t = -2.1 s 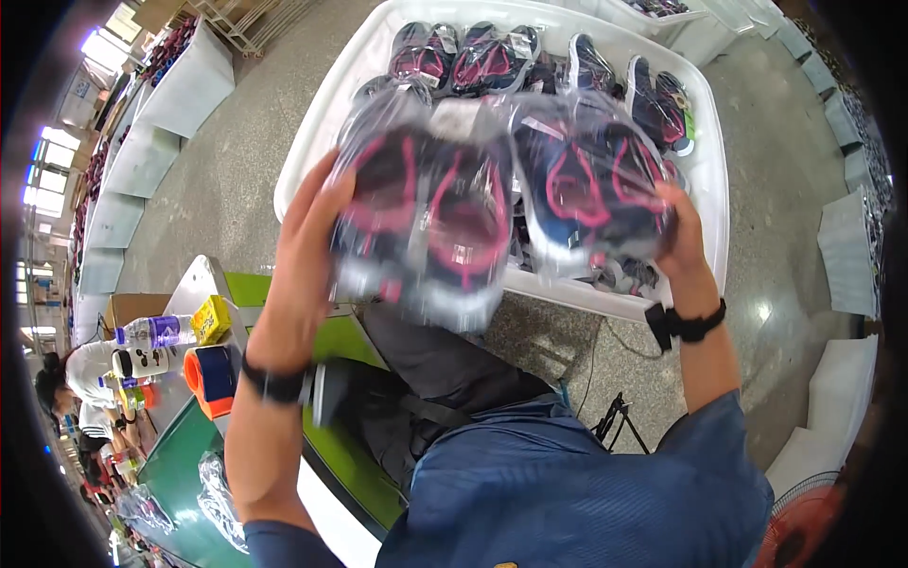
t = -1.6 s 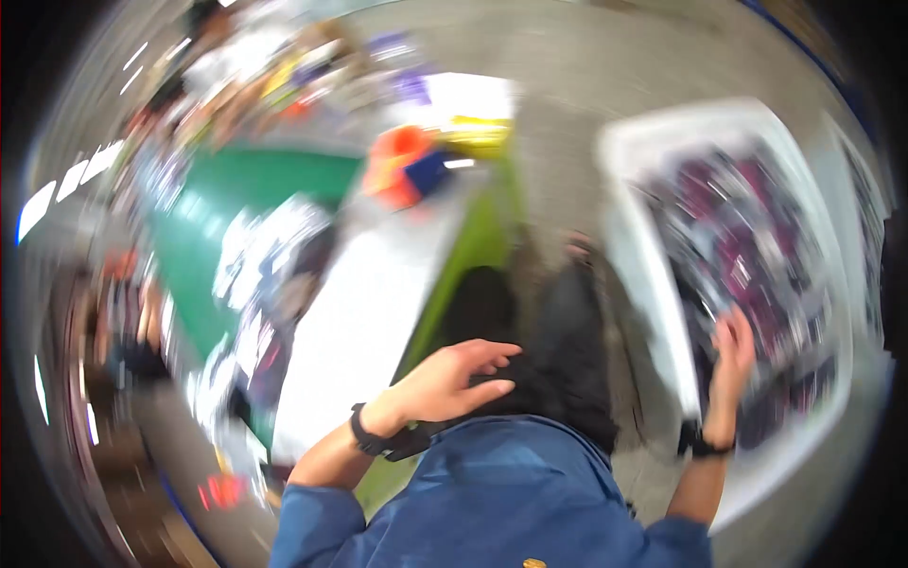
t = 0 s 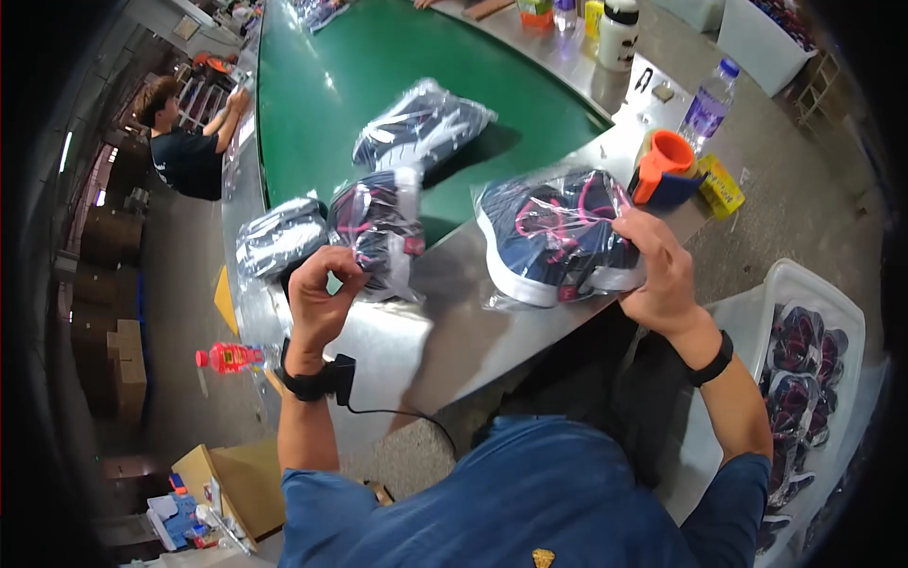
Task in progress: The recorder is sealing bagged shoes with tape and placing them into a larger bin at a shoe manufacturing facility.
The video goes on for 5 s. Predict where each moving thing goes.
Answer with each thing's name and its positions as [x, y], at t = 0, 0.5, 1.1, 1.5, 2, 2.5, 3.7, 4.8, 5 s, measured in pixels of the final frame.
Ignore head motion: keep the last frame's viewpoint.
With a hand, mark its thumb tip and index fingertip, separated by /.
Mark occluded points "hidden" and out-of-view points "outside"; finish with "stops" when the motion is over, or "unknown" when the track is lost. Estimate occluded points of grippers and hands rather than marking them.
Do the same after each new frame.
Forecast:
bagged navy and pink shoes: [556, 239] [572, 266] [630, 325] [715, 473] [747, 530] stops
bagged navy and pink shoes with brown tag: [376, 231] [432, 305] [475, 320] [682, 393] [702, 444] [701, 419] [684, 531] hidden hidden
bagged navy and pink shoes: [281, 237] [281, 237] [281, 237] hidden hidden hidden hidden [303, 293] [302, 286]
left hand: [364, 282]/[357, 275] [382, 333]/[361, 301] [436, 324]/[463, 321] [688, 411]/[694, 349] [715, 469]/[722, 396] [711, 438]/[712, 368] [662, 404]/[662, 376] [310, 326]/[295, 279] [303, 319]/[292, 277]
right hand: [620, 266]/[615, 224] [637, 288]/[651, 249] [674, 339]/[669, 304] [729, 519]/[740, 487] [727, 550]/[731, 553] [705, 470]/[725, 443] [685, 563]/[704, 541] [709, 387]/[709, 365] [705, 384]/[706, 363]

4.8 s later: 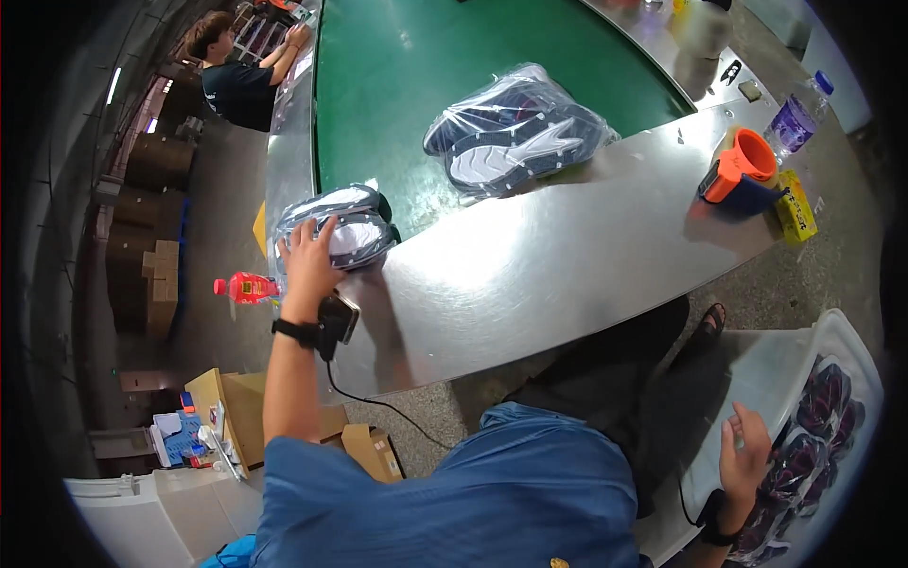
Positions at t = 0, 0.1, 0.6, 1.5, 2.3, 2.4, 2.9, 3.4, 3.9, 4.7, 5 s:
bagged navy and pink shoes: [338, 230] [339, 223] [430, 179] [749, 538] [723, 494] [728, 499] [717, 519] stops
bagged navy and pink shoes with green tag: [518, 132] [518, 132] [518, 132] [518, 132] [518, 132] [518, 132] [513, 136] [535, 144] [532, 246] [619, 268] [715, 353]
left hand: [339, 265]/[330, 215] [333, 257]/[329, 212] [321, 168]/[381, 143] [717, 452]/[729, 411] [621, 372]/[644, 344] [612, 341]/[634, 313] [483, 114]/[458, 88] [491, 158]/[483, 105] [470, 228]/[449, 198] [574, 241]/[576, 206] [673, 362]/[666, 294]
right hand: [732, 428]/[739, 404] [729, 424]/[737, 402] [734, 395]/[751, 365] [712, 567]/outside [689, 528]/[707, 524] [702, 525]/[721, 521] [732, 480]/[752, 466] [703, 460]/[721, 446] [711, 420]/[728, 402] [719, 420]/[737, 402] [664, 470]/[693, 450]

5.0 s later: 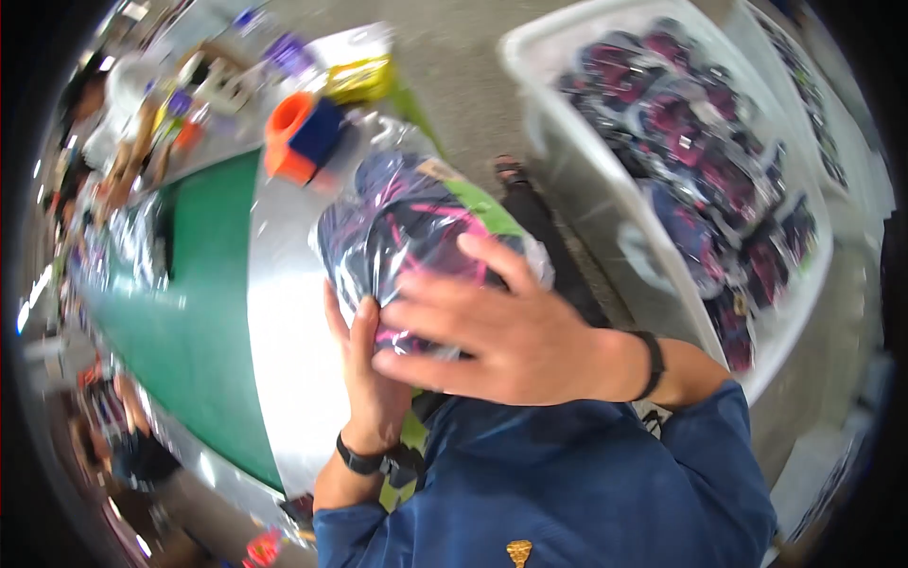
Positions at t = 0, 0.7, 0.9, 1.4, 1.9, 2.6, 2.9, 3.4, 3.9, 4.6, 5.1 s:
bagged navy and pink shoes with green tag: [418, 234] [604, 103] [600, 115] [571, 101] [567, 98] [604, 125] [605, 123] [599, 112] [601, 117] [606, 122] [604, 125]
left hand: [365, 303]/[340, 271] [467, 301]/[446, 255] [450, 320]/[434, 279] [443, 314]/[437, 282] [444, 321]/[439, 292] [453, 303]/[454, 268] [468, 310]/[472, 273] [472, 313]/[477, 275] stops
right hand: [446, 364]/[410, 337] [639, 169]/[668, 116] [615, 167]/[625, 139] [553, 102]/[559, 75] [547, 92]/[554, 70] [598, 92]/[607, 75] [619, 121]/[630, 103] [595, 136]/[606, 97] [621, 164]/[631, 124] [628, 168]/[624, 131] [630, 179]/[630, 147]

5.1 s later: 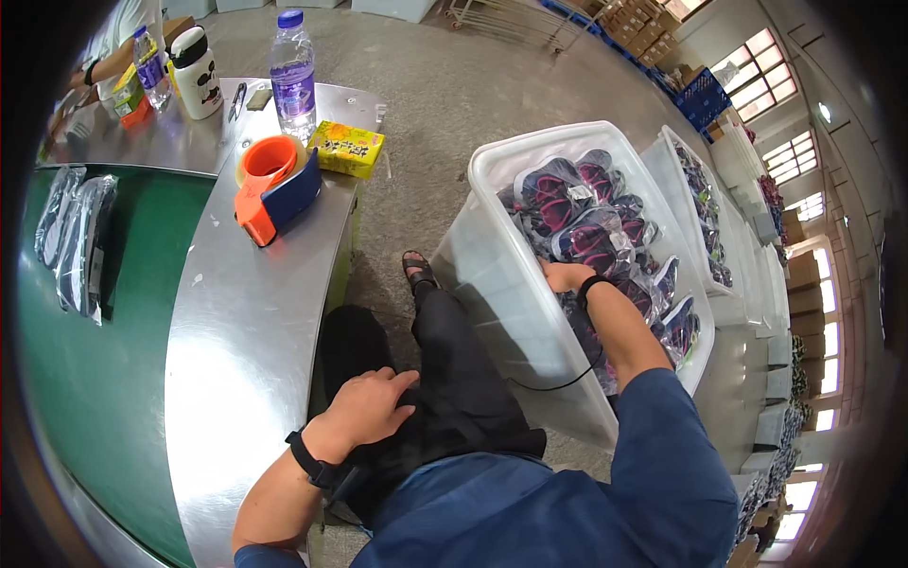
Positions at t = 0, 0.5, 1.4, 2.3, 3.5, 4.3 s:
bagged navy and pink shoes: [85, 244] [85, 244] [85, 244] [85, 244] [123, 255] [163, 481]
left hand: [412, 408]/[418, 373] [404, 411]/[409, 376] [400, 409]/[409, 372] [405, 403]/[409, 365] [149, 273]/[114, 271] [255, 527]/[245, 502]
right hand: [542, 291]/[545, 261] [539, 298]/[535, 266] [571, 327]/[574, 308] [489, 263]/[515, 225] [502, 270]/[529, 229] [506, 266]/[528, 225]

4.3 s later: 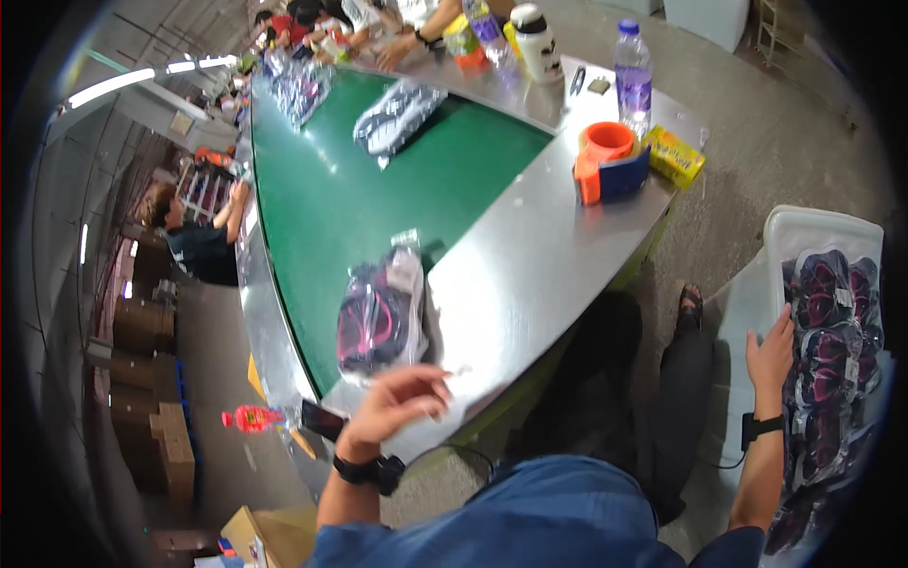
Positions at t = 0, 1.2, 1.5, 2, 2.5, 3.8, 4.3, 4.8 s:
bagged navy and pink shoes: [383, 312] [556, 325] [653, 444] [775, 386] [806, 309] [841, 332] [808, 303] [802, 296]
left hand: [426, 391]/[437, 371] [478, 313]/[497, 269] [626, 427]/[670, 364] [650, 340]/[661, 325] [656, 354]/[665, 342] [650, 362]/[660, 347] [649, 368]/[658, 347] [648, 374]/[655, 351]
right hand: [758, 334]/[791, 302] [762, 327]/[782, 303] [717, 396]/[714, 369] [833, 419]/[830, 406] [827, 325]/[838, 333] [834, 395]/[825, 387] [841, 341]/[837, 344] [835, 323]/[828, 340]

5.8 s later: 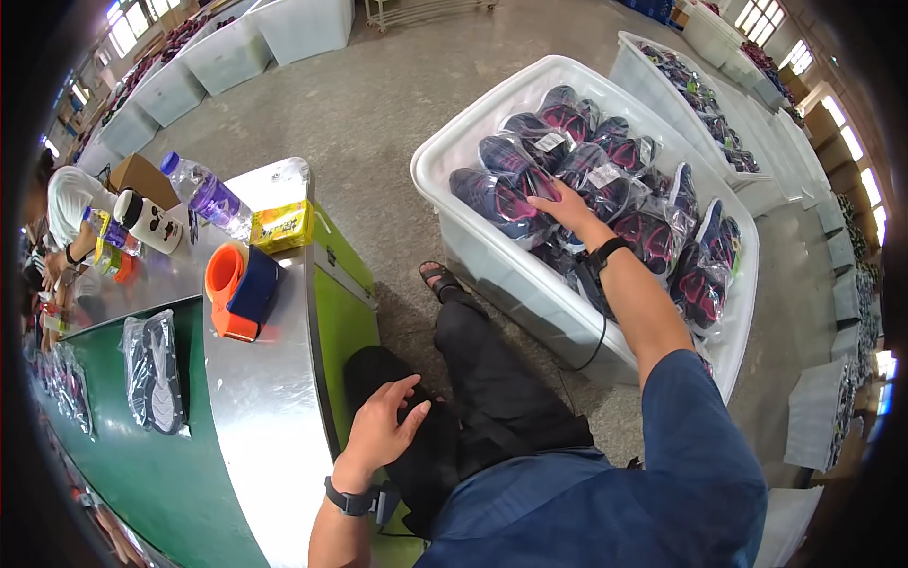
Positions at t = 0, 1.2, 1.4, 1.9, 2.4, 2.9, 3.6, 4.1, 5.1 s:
bagged navy and pink shoes: [504, 189] [493, 202] [488, 203] [501, 202] stops
bagged navy and pink shoes with brown tag: [153, 373] [153, 373] [153, 373] [153, 373] [179, 363] [157, 383] [268, 491] [387, 468] [509, 429]
left hand: [429, 406]/[417, 379] [420, 408]/[412, 380] [418, 412]/[410, 385] [271, 427]/[256, 396] [153, 382]/[146, 377] [180, 393]/[188, 386] [242, 522]/[209, 499] [362, 498]/[284, 436] [435, 439]/[404, 388]
right hand: [529, 200]/[542, 184] [479, 234]/[482, 196] [478, 249]/[483, 198] [473, 292]/[473, 241] [490, 291]/[488, 239] [476, 287]/[475, 241] [499, 282]/[496, 243] [436, 450]/[398, 371] [538, 398]/[526, 343]

